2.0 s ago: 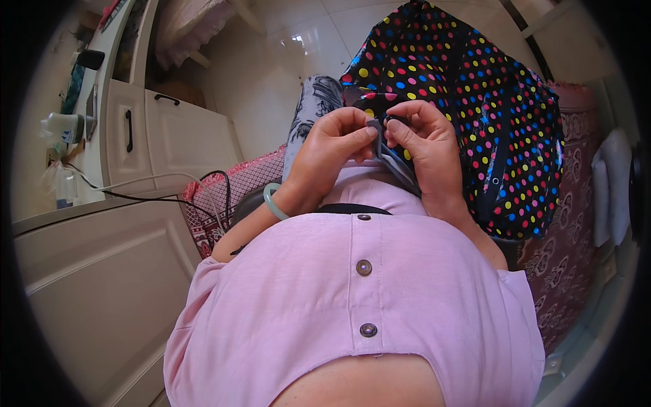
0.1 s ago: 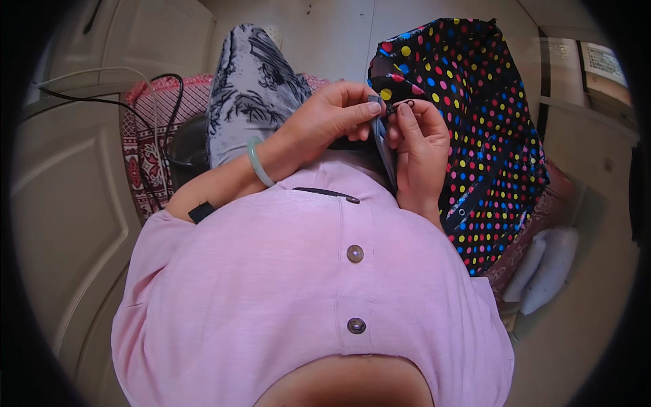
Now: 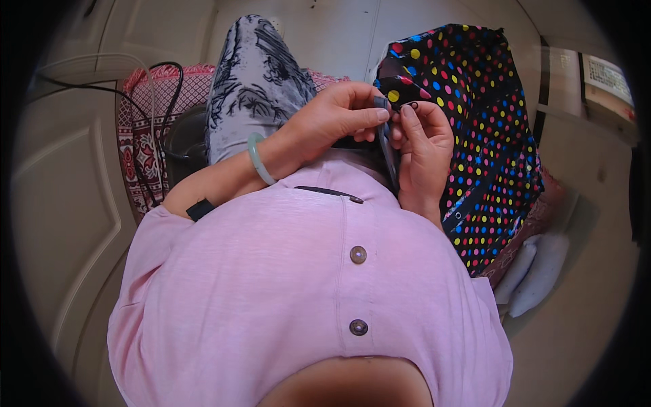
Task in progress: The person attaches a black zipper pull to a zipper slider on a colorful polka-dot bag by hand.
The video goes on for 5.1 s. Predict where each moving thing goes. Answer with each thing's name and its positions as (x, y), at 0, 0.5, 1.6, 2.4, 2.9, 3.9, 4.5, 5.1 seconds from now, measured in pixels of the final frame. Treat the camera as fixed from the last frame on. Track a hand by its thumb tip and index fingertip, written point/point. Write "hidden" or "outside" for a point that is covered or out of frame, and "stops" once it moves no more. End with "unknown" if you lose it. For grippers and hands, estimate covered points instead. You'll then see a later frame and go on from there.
black polka-dot bag: (473, 130) (470, 129) (471, 136) (471, 137) (471, 137) (468, 140) (467, 142) (462, 137)
small black zipper pull: (406, 107) (396, 111) (395, 116) (392, 113) (389, 116) (386, 123) (387, 123) (398, 123)
left hand: (388, 111)/(388, 114) (384, 104)/(387, 110) (383, 107)/(385, 114) (385, 118)/(384, 118) (385, 123)/(381, 122) (383, 125)/(380, 124) (384, 124)/(382, 124) (385, 129)/(386, 127)
right hand: (408, 107)/(407, 107) (400, 113)/(404, 109) (401, 120)/(403, 115) (400, 118)/(402, 115) (397, 117)/(401, 113) (389, 127)/(393, 116) (389, 131)/(392, 120) (407, 125)/(405, 114)

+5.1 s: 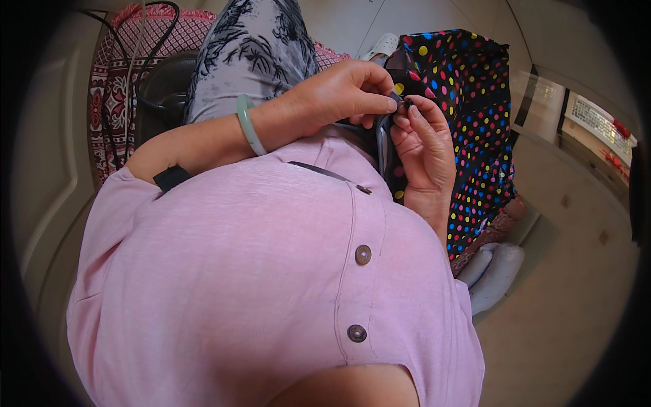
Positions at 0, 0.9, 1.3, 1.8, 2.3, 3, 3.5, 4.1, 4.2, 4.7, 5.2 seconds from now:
black polka-dot bag: (468, 130) (465, 128) (464, 129) (464, 129) (465, 128) (466, 128) (468, 125) (463, 118) stops
left hand: (395, 107)/(393, 106) (391, 113)/(384, 111) (388, 115)/(379, 112) (391, 111)/(387, 113) (390, 115)/(382, 114) (392, 109)/(389, 113) (389, 114)/(383, 112) (391, 108)/(386, 110) (390, 107)/(385, 108) (388, 104)/(382, 106) (387, 107)/(379, 107)
right hand: (415, 109)/(412, 98) (401, 110)/(405, 99) (400, 114)/(401, 106) (409, 111)/(408, 102) (405, 111)/(406, 102) (404, 111)/(406, 104) (398, 113)/(400, 104) (411, 104)/(408, 91) (412, 103)/(409, 91) (407, 103)/(406, 92) (403, 104)/(403, 92)

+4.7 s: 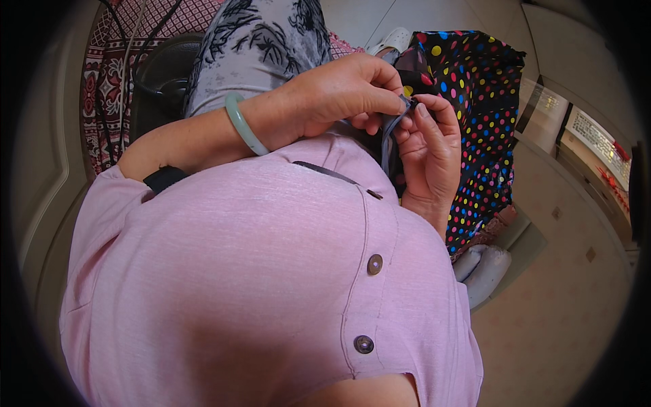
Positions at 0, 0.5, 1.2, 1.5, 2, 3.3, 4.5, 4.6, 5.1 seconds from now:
black polka-dot bag: (476, 129) (475, 128) (476, 129) (479, 129) (481, 129) (480, 128) (481, 127) (482, 128) (489, 149)

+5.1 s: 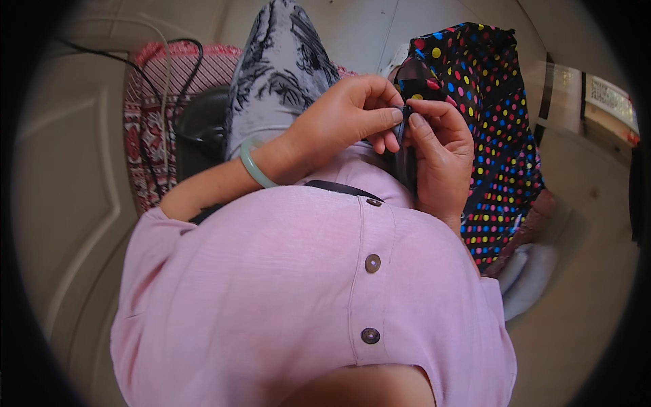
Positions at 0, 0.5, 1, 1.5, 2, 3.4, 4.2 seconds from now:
black polka-dot bag: (485, 130) (499, 164) (503, 176) (502, 177) (500, 176) (499, 173) (495, 165)
small black zipper pull: (407, 111) (413, 129) (416, 133) (410, 140) (413, 139) (430, 146) (423, 137)
left hand: (403, 114)/(403, 114) (399, 126)/(397, 119) (402, 134)/(404, 128) (405, 133)/(402, 132) (397, 114)/(397, 114) (426, 133)/(427, 138) (414, 124)/(416, 130)
right hand: (416, 116)/(415, 104) (414, 138)/(417, 135) (419, 146)/(419, 136) (418, 149)/(419, 143) (419, 151)/(414, 140) (444, 150)/(441, 142) (440, 149)/(440, 129)

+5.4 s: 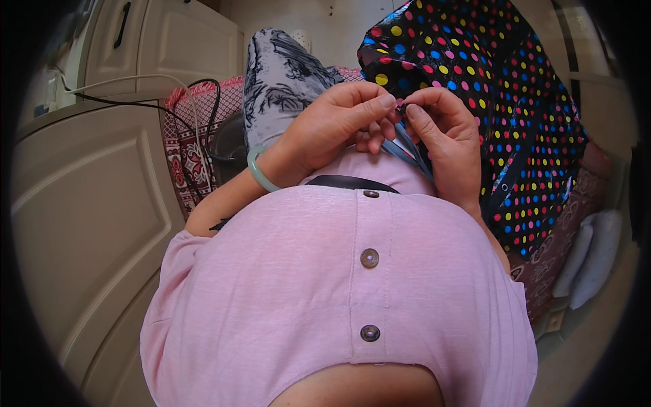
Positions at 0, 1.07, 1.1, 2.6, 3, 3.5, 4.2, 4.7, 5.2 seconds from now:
black polka-dot bag: (493, 110) (477, 101) (477, 101) (462, 70) stops
small black zipper pull: (401, 109) (396, 105) (398, 103) (399, 84) (396, 85) stops
left hand: (391, 101)/(395, 112) (321, 90)/(328, 83) (324, 95)/(331, 86) (389, 93)/(387, 95) (387, 95)/(386, 96) (388, 94)/(385, 97) (382, 90)/(386, 96) (377, 88)/(382, 92) (383, 94)/(383, 95)
right hand: (411, 108)/(408, 105) (406, 97)/(403, 96) (407, 97)/(404, 95) (405, 80)/(407, 73) (403, 81)/(404, 75) (399, 84)/(402, 78) (400, 84)/(400, 81) (395, 84)/(397, 81) (399, 82)/(400, 76)

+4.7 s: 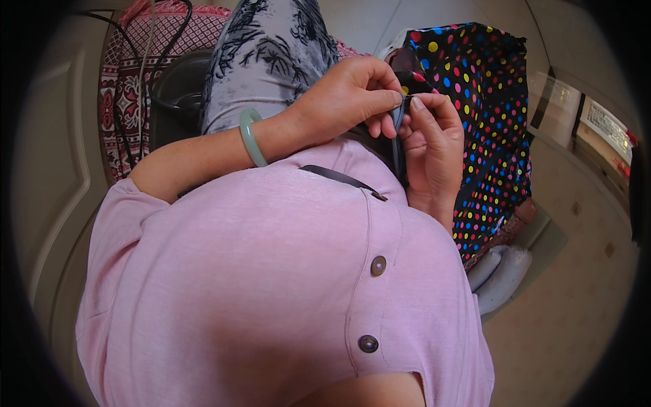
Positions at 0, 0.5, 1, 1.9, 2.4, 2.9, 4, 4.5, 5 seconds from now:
small black zipper pull: (408, 100) (410, 98) (402, 100) (395, 94) (391, 102) (383, 108) (388, 100) (390, 99) (398, 102)
left hand: (401, 97)/(399, 100) (403, 104)/(399, 104) (396, 106)/(392, 106) (393, 96)/(392, 100) (387, 103)/(385, 108) (378, 109)/(373, 110) (383, 104)/(379, 105) (383, 108)/(380, 108) (382, 110)/(379, 110)
right hand: (419, 101)/(420, 98) (421, 99)/(422, 93) (412, 100)/(416, 93) (401, 96)/(407, 95) (395, 105)/(399, 104) (386, 112)/(393, 106) (395, 105)/(396, 99) (399, 101)/(400, 96) (406, 104)/(401, 92)

